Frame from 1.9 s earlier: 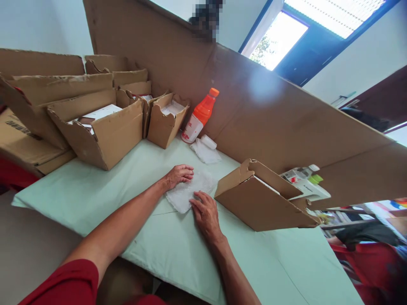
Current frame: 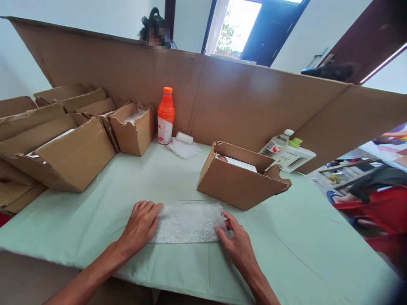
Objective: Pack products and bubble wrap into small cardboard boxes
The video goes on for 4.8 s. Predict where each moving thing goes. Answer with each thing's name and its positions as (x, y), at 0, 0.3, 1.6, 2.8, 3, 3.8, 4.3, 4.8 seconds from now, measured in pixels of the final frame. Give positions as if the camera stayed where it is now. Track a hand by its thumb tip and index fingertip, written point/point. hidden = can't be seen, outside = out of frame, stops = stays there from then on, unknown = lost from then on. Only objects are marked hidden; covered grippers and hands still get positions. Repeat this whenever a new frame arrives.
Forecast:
short bubble wrap sheet: (189, 223) (197, 227) stops
long rolled bubble wrap strip: (184, 137) (184, 137) (184, 137) (191, 134) (175, 138) (140, 196) (181, 215) (211, 222)
open cardboard box with white product: (238, 177) (238, 177) (221, 179) (219, 167) (217, 167) (210, 162) stops
left hand: (153, 216)/(163, 207) (187, 200)/(191, 184) (187, 198)/(187, 174) (185, 136)/(188, 134) (168, 138)/(169, 134) (124, 197)/(136, 193) (138, 218)/(149, 211) (142, 219)/(162, 210)
right hand: (218, 227)/(219, 213) (257, 221)/(262, 212) (228, 200)/(231, 199) (222, 193)/(226, 192) (222, 190)/(225, 187) (219, 218)/(216, 206) (199, 214)/(200, 207) (235, 226)/(234, 215)

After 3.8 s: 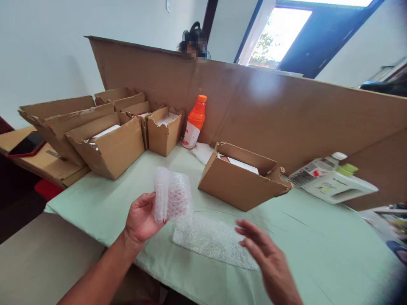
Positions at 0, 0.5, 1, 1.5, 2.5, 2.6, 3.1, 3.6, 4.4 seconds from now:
short bubble wrap sheet: (215, 241) (215, 241) (215, 241) (215, 241) (211, 237) (211, 235) (214, 248) (209, 257) (171, 197)
long rolled bubble wrap strip: (172, 196) (209, 224) (242, 240) (200, 208) (161, 211) stops
left hand: (156, 193)/(168, 192) (166, 216)/(177, 212) (169, 218)/(186, 214) (156, 212)/(152, 207) (129, 246)/(128, 226) (118, 243)/(116, 227) (176, 238)/(174, 218) (184, 257)/(187, 254) (156, 216)/(161, 209)
right hand: (246, 238)/(241, 223) (227, 228)/(227, 220) (275, 252)/(272, 239) (240, 203)/(240, 199) (213, 257)/(206, 246) (212, 253)/(205, 244) (226, 266)/(213, 262) (240, 258)/(242, 248) (183, 171)/(181, 172)

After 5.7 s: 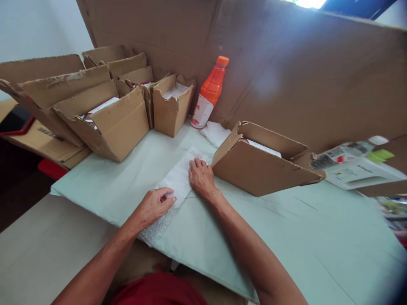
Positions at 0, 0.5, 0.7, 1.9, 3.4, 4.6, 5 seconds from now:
short bubble wrap sheet: (181, 179) (182, 182) (184, 181) (183, 188) (183, 201) hidden hidden
long rolled bubble wrap strip: (156, 228) (158, 224) (157, 224) (181, 208) (182, 219) (178, 214) (180, 231)
left hand: (175, 198)/(175, 193) (157, 198)/(160, 189) (160, 202)/(171, 195) (167, 209)/(169, 191) (169, 217)/(174, 202) (171, 220)/(160, 194) (175, 229)/(166, 192)
right hand: (190, 170)/(190, 165) (188, 209)/(180, 203) (164, 235)/(161, 232) (186, 244)/(181, 230) (193, 238)/(190, 225) (188, 225)/(183, 210) (188, 249)/(190, 216)

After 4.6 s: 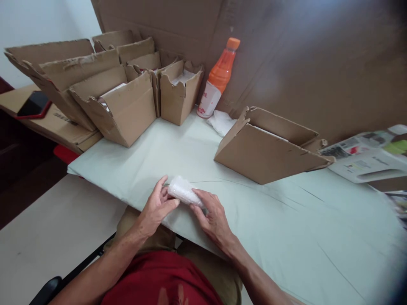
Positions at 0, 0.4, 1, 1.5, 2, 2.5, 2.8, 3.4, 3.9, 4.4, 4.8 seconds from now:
long rolled bubble wrap strip: (184, 191) (192, 207) (224, 210) (316, 212) (377, 237) hidden hidden outside (383, 216) (356, 213) (365, 217)
open cardboard box with white product: (267, 147) (267, 147) (267, 147) (267, 147) (276, 155) (272, 190) (276, 198) (282, 200) (285, 198) (288, 200) (292, 201)
left hand: (178, 197)/(167, 176) (182, 205)/(173, 174) (190, 203)/(182, 175) (218, 182)/(218, 156) (268, 144)/(289, 134) (262, 194)/(283, 202) (262, 205)/(284, 207) stops
right hand: (193, 204)/(190, 191) (193, 222)/(196, 195) (202, 222)/(201, 197) (249, 207)/(239, 196) (270, 220)/(253, 209) outside/(396, 241) (404, 216)/(363, 201) (345, 199)/(346, 213) (308, 192)/(301, 189) (298, 188)/(291, 190) (300, 191)/(291, 190)

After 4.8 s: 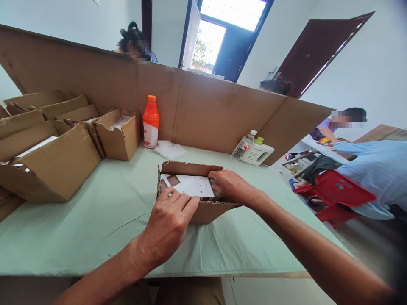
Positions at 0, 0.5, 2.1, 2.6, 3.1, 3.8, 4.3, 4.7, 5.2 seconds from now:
long rolled bubble wrap strip: (216, 188) (216, 187) (101, 136) stops
open cardboard box with white product: (198, 193) (198, 194) (93, 168) (88, 161) stops
left hand: (186, 205)/(198, 199) (185, 205)/(198, 199) (97, 207)/(70, 193) (102, 201)/(80, 189) (101, 202)/(83, 193) (117, 216)/(121, 211) (117, 218)/(123, 212) (118, 216)/(123, 210) (151, 183)/(149, 179)
right hand: (215, 184)/(212, 185) (215, 183)/(210, 180) (126, 171)/(128, 159) (119, 180)/(121, 166) (114, 203)/(116, 188) (108, 258)/(109, 233) (111, 257)/(107, 235) (111, 260)/(107, 237) (114, 290)/(105, 260)

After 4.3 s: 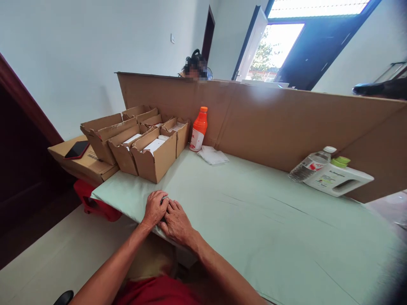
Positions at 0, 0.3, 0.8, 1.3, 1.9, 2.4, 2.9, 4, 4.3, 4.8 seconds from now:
long rolled bubble wrap strip: (163, 137) (163, 137) (163, 137) (163, 137) (166, 137) (212, 133) (205, 139) stops
folded bubble wrap piece: (178, 126) (178, 126) (178, 126) (178, 126) (178, 126) (178, 126) (178, 126) (210, 123) (209, 149) (212, 152)
left hand: (165, 198)/(169, 196) (166, 197)/(169, 195) (192, 181)/(191, 177) (191, 181)/(192, 181) stops
right hand: (158, 224)/(157, 208) (157, 226)/(157, 209) (157, 247)/(154, 224) (170, 147)/(166, 148) (164, 133)/(164, 136) (218, 129)/(219, 131) (219, 141)/(218, 140) (208, 119)/(207, 120) (217, 139)/(218, 140) (229, 136)/(222, 146)

